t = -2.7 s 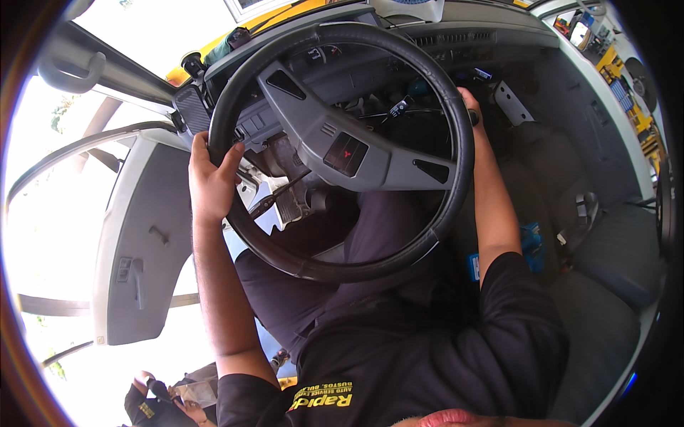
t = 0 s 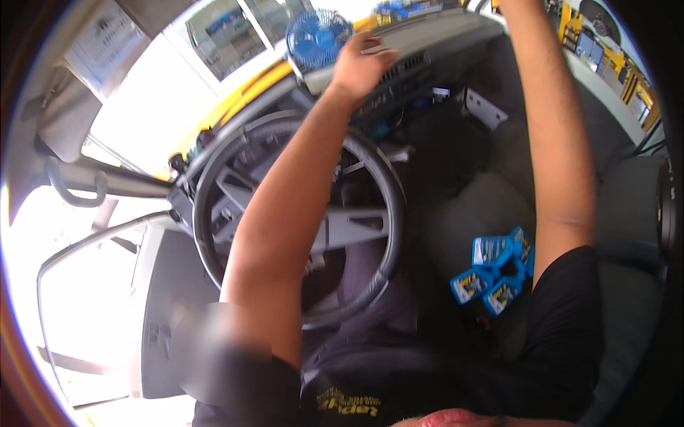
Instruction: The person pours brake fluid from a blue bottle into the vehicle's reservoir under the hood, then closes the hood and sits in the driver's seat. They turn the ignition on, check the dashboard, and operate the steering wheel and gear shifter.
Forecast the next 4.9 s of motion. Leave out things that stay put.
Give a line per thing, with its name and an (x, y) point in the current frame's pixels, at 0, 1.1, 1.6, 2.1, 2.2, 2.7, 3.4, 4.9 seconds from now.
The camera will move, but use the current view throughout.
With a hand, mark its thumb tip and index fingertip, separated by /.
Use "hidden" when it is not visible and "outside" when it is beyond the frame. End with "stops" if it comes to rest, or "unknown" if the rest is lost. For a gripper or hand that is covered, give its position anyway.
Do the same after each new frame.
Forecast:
black steering wheel with gray spokes: (302, 224) (302, 224) (294, 227) (294, 226) (295, 226) (296, 225) (295, 225) (320, 200)
vehicle door with gray panel: (169, 294) (169, 294) (169, 294) (169, 294) (169, 294) (169, 294) (169, 294) (175, 338)
left hand: (396, 55)/(377, 37) outside (271, 126)/(251, 133) (274, 125)/(248, 125) (275, 125)/(248, 124) (276, 125)/(249, 122) (281, 124)/(256, 111) (143, 284)/(134, 296)
right hand: outside outside (407, 51)/(408, 48) (380, 106)/(381, 102) (380, 95)/(383, 93) (383, 78)/(386, 78) (387, 73)/(391, 75) (310, 98)/(328, 78)

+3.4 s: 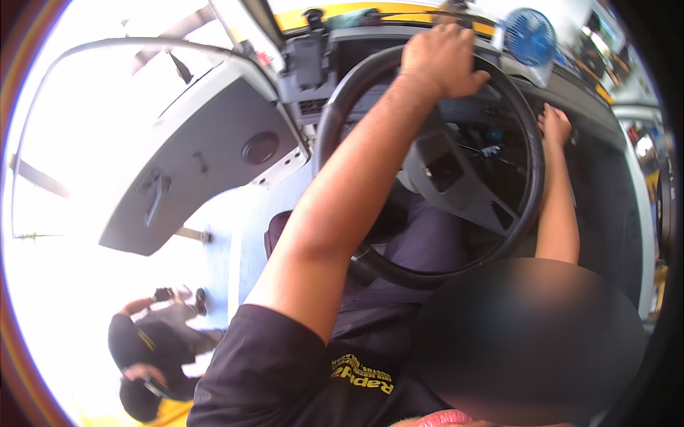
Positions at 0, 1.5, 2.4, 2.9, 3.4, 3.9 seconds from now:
black steering wheel with gray spokes: (444, 171) (453, 160) (432, 150) (432, 146) stops
vehicle door with gray panel: (192, 160) (199, 209) (273, 285) stops
blue brake fluid bottle: (494, 312) (494, 312) (494, 312) (491, 310) (498, 299) (500, 311)
left hand: (485, 73)/(463, 41) (180, 121)/(159, 130) (246, 114)/(218, 102) (336, 122)/(299, 91) (329, 124)/(295, 92) (330, 119)/(293, 87)
right hand: (544, 102)/(543, 105) (503, 72)/(517, 69) (537, 126)/(533, 114) (482, 315)/(494, 288) (480, 305)/(495, 282) (474, 315)/(483, 288)

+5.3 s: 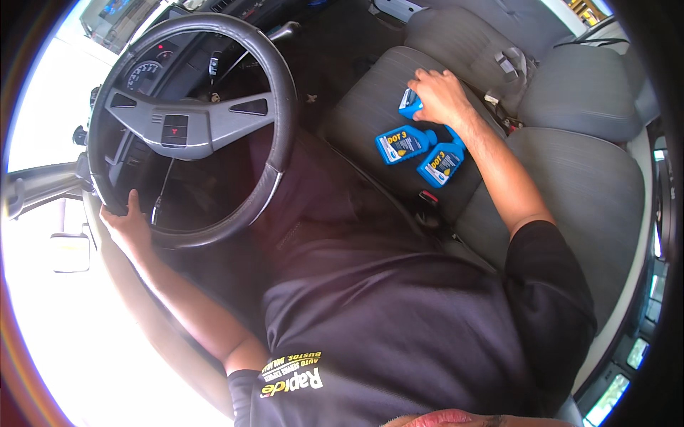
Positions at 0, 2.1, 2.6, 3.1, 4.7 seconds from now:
black steering wheel with gray spokes: (175, 130) (163, 141) (163, 141) (163, 141) (177, 137)

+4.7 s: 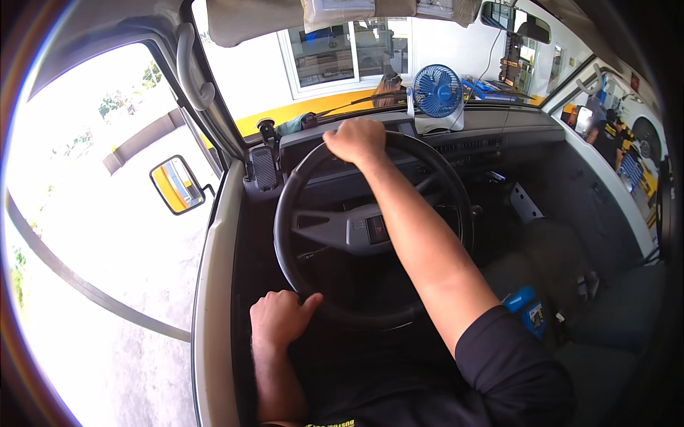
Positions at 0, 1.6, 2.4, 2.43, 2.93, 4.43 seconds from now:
left hand: (317, 290)/(292, 301) (297, 215)/(288, 224) (318, 175)/(301, 164) (319, 176)/(302, 165) (339, 153)/(327, 144) (339, 158)/(321, 154)
right hand: (333, 135)/(344, 140) (262, 309)/(243, 267) (431, 177)/(443, 150) (432, 178)/(444, 149) (448, 225)/(462, 174) (408, 152)/(419, 140)

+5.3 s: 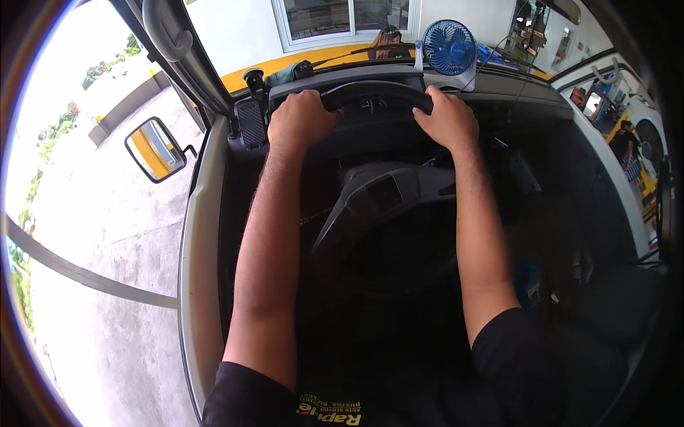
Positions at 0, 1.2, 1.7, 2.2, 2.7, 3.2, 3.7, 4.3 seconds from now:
left hand: (339, 114)/(313, 109) (330, 116)/(306, 110) (325, 116)/(303, 110) (326, 116)/(303, 110) (332, 115)/(309, 109) (332, 114)/(311, 109) (325, 110)/(306, 95) (319, 111)/(300, 94)

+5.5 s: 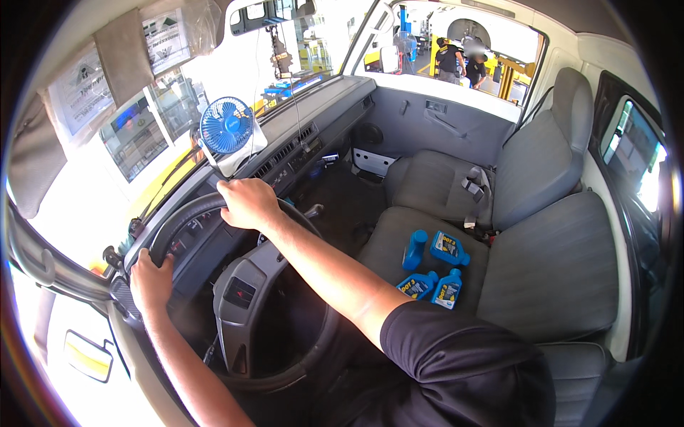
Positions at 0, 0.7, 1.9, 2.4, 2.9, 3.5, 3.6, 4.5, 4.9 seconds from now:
black steering wheel with gray spokes: (240, 292) (243, 295) (250, 286) (247, 288) (244, 291) (240, 293) (240, 292) (254, 277) (254, 286)
left hand: (166, 257)/(149, 256) (168, 259)/(151, 262) (174, 253)/(156, 254) (157, 289)/(162, 300) (151, 317)/(156, 313) (165, 316)/(168, 319) (166, 318)/(171, 319) (200, 362)/(208, 352) (189, 363)/(195, 352)
right hand: (226, 210)/(229, 192) (228, 210)/(229, 196) (232, 202)/(233, 186) (247, 204)/(250, 187) (259, 207)/(266, 193) (258, 211)/(265, 198) (260, 211)/(266, 198) (262, 202)/(266, 184) (265, 206)/(269, 184)

